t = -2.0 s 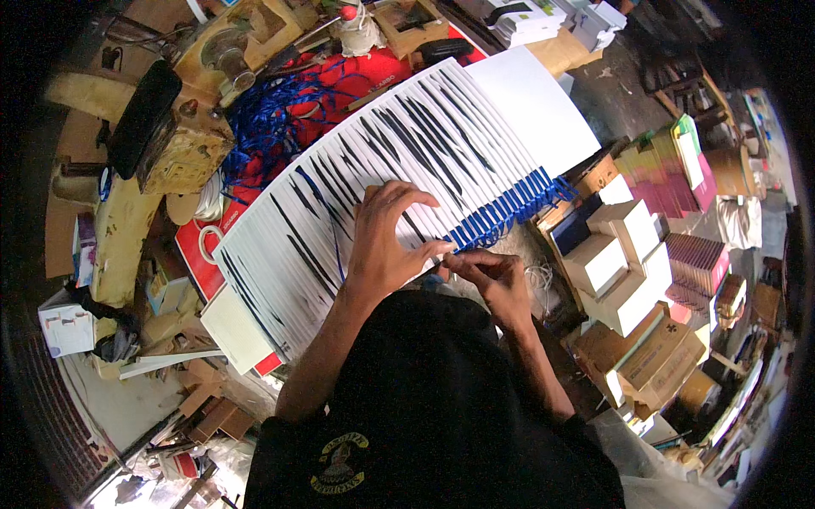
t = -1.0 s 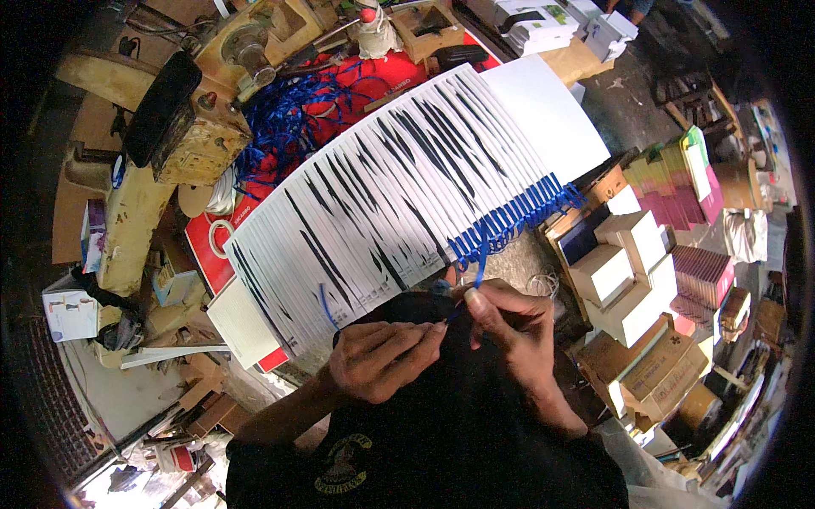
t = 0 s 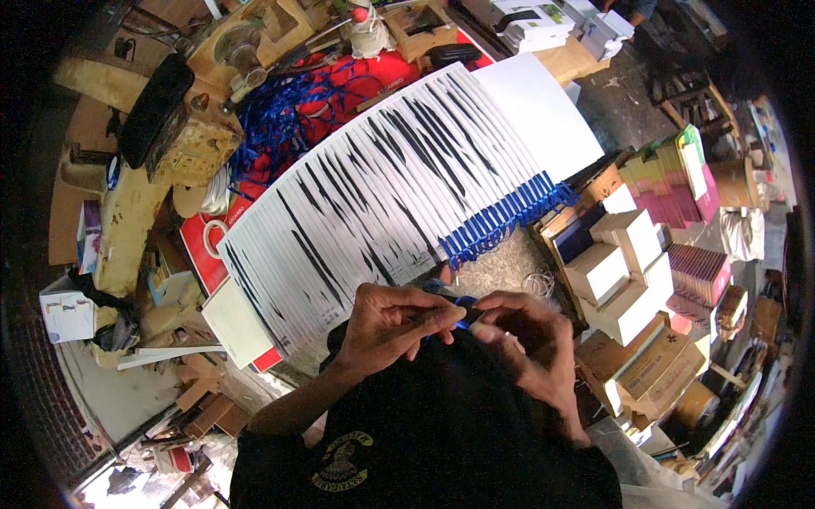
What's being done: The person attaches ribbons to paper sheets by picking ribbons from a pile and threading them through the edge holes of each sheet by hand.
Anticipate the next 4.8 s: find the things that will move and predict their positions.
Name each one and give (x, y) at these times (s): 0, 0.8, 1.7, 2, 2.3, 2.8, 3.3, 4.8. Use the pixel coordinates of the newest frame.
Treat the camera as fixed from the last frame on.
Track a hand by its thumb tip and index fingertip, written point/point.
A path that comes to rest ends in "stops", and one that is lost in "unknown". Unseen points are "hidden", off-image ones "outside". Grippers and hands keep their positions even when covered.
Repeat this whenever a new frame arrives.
blue ribbon strip: (461, 316) (439, 276) (443, 263) (459, 261) hidden hidden hidden hidden
blue ribbon strip: hidden hidden hidden hidden hidden (295, 203) (386, 257) (598, 283)
blue ribbon strip: hidden hidden hidden hidden hidden (329, 189) (419, 241) (319, 260)
left hand: (450, 323)/(452, 309) (420, 228)/(418, 211) (443, 249)/(424, 214) (320, 149)/(311, 148) (306, 156)/(302, 145) (309, 232)/(315, 221) (360, 295)/(365, 288) (260, 209)/(256, 191)
right hand: (484, 329)/(486, 301) (452, 273)/(451, 269) (454, 261)/(455, 262) (477, 278)/(487, 265) (459, 317)/(476, 300) (342, 279)/(357, 276) (371, 266)/(381, 288) (580, 296)/(581, 289)

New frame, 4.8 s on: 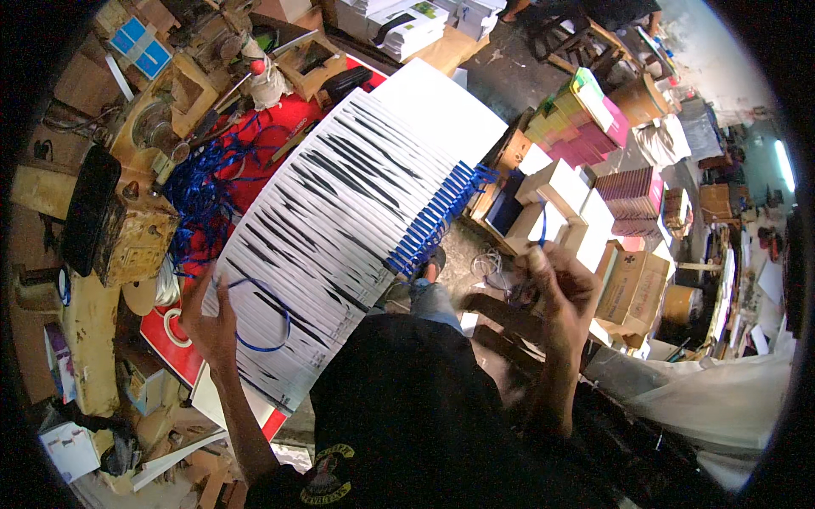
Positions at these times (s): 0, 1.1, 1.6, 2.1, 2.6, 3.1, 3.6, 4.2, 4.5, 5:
blue ribbon strip: (542, 237) (395, 277) (400, 275) (394, 275) (391, 272) (391, 272) (391, 272) hidden hidden hidden
blue ribbon strip: (285, 313) (262, 346) (262, 346) (262, 346) (292, 311) (424, 319) (412, 309) (400, 281) (396, 280) (398, 271)
left hand: (217, 282)/(208, 265) (372, 275)/(372, 266) (369, 258)/(365, 242) (392, 268)/(369, 240) (310, 303)/(291, 307) (431, 342)/(428, 333) (403, 307)/(399, 296) (370, 267)/(359, 242) (385, 274)/(360, 241) (301, 203)/(291, 195)
right hand: (531, 254)/(530, 248) (415, 288)/(417, 287) (413, 283)/(412, 281) (411, 279)/(410, 277) (423, 273)/(429, 274) (467, 272)/(447, 277) (419, 293)/(428, 292) (408, 287)/(408, 285) (406, 287)/(407, 286) (421, 281)/(424, 277)

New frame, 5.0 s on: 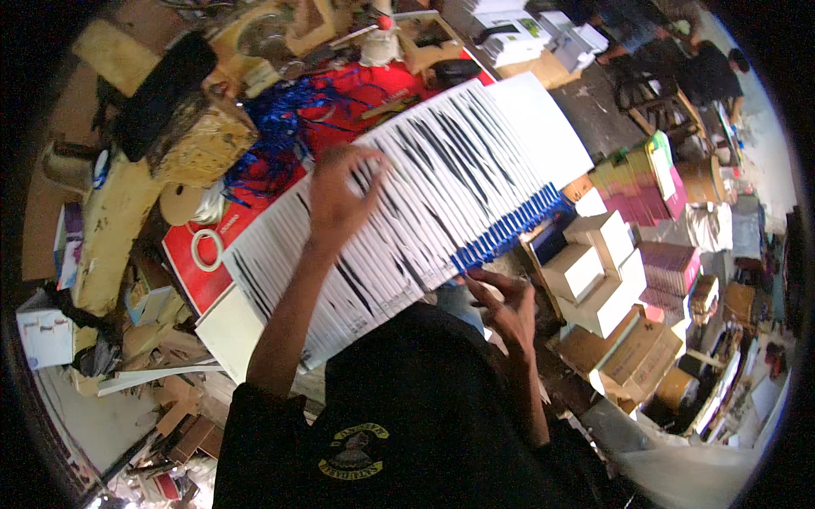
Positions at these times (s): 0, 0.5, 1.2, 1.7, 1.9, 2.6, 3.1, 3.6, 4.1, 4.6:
blue ribbon strip: hidden hidden (460, 269) (456, 269) (462, 266) (413, 254) (405, 196) (395, 159) hidden hidden
left hand: (383, 169)/(376, 157) (310, 127)/(325, 105) (447, 281)/(461, 252) (445, 291)/(459, 279) (444, 278)/(459, 258) (417, 236)/(430, 220) (360, 124)/(347, 128) (352, 106)/(359, 116) (296, 153)/(299, 137) (318, 121)/(317, 111)
right hand: (474, 282)/(475, 279) (499, 289)/(496, 286) (507, 271)/(507, 253) (483, 275)/(470, 257) (503, 261)/(494, 243) (468, 278)/(458, 263) (476, 268)/(465, 253) (446, 277)/(460, 222) (498, 347)/(508, 325) (509, 339)/(507, 312)

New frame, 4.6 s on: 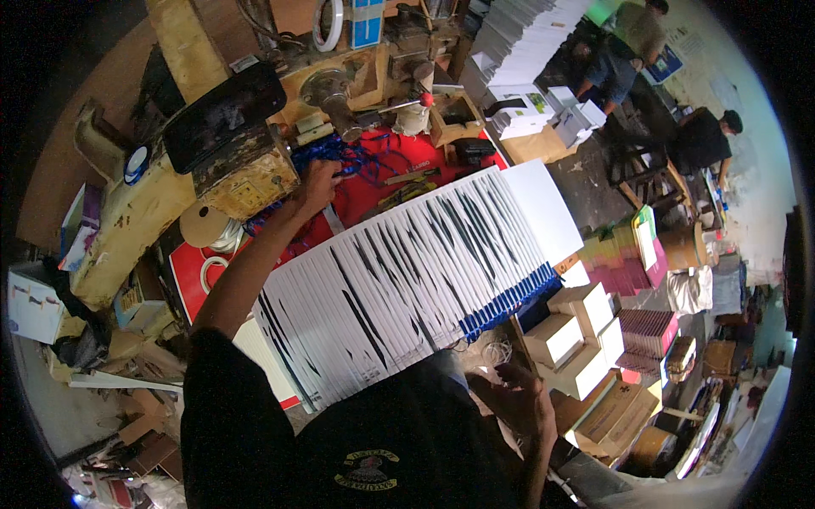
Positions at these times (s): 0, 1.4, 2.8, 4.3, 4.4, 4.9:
blue ribbon strip: hidden (553, 315) (454, 352) (458, 328) stops
blue ribbon strip: hidden (391, 285) (380, 247) (437, 316) (458, 356) (486, 379)
blue ribbon strip: hidden (340, 274) (321, 299) stops
blue ribbon strip: hidden (353, 270) (343, 293) stops
left hand: (339, 174)/(339, 164) (320, 299)/(323, 301) (443, 348)/(441, 341) (429, 327)/(424, 318) (448, 365)/(447, 355) (442, 404)/(441, 396)
right hand: (499, 393)/(498, 369) (608, 311)/(599, 301) (458, 364)/(456, 365) (446, 352)/(442, 344) (476, 337)/(460, 339) (513, 361)/(505, 362)

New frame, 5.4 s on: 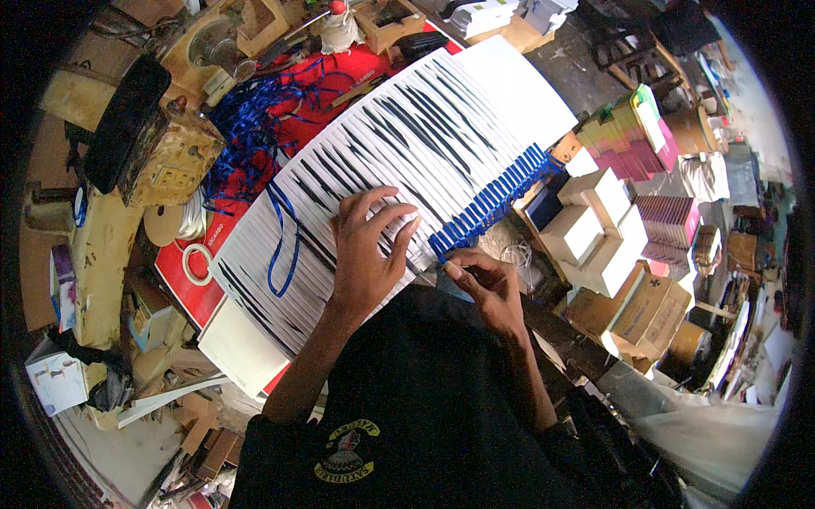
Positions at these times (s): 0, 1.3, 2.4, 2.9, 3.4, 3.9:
blue ribbon strip: (275, 249) (275, 249) (514, 303) (440, 270) (431, 268) (432, 260)
left hand: (412, 226)/(410, 210) (400, 244)/(372, 220) (298, 295)/(295, 288) (396, 267)/(398, 240) (403, 239)/(410, 222) (426, 251)/(413, 223)
right hand: (447, 270)/(447, 266) (458, 263)/(462, 260) (526, 360)/(510, 351) (448, 280)/(449, 283) (441, 268)/(441, 267) (443, 270)/(440, 267)

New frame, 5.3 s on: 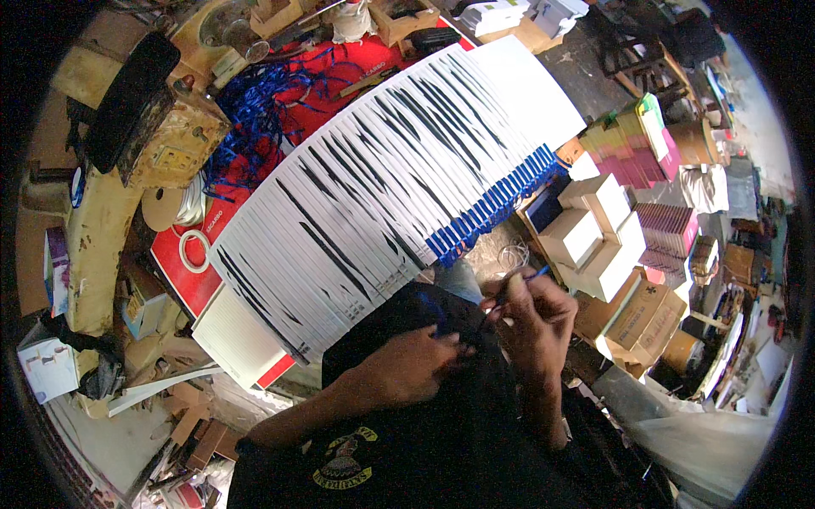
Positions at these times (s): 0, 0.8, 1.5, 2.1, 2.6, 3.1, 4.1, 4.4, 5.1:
tangled pile of blue ribbons: (255, 109) (255, 109) (255, 109) (255, 109) (255, 109) (279, 101) (266, 147) (264, 138) (249, 122)
blue ribbon strip: (486, 316) (436, 263) (433, 252) (439, 257) hidden hidden hidden hidden hidden
blue ribbon strip: hidden hidden hidden hidden hidden hidden (376, 229) (512, 217) (480, 277)
left hand: (460, 359)/(461, 328) (408, 234)/(410, 217) (426, 246)/(412, 215) (314, 108)/(314, 101) (312, 114)/(313, 83) (283, 115)/(287, 103) (306, 252)/(306, 227) (291, 252)/(278, 236) (273, 115)/(233, 62)
right hand: (504, 284)/(492, 288) (441, 269)/(443, 266) (440, 265)/(446, 263) (478, 272)/(480, 264) (406, 276)/(403, 261) (440, 306)/(437, 286) (397, 213)/(390, 235) (603, 238)/(605, 193) (562, 294)/(573, 285)

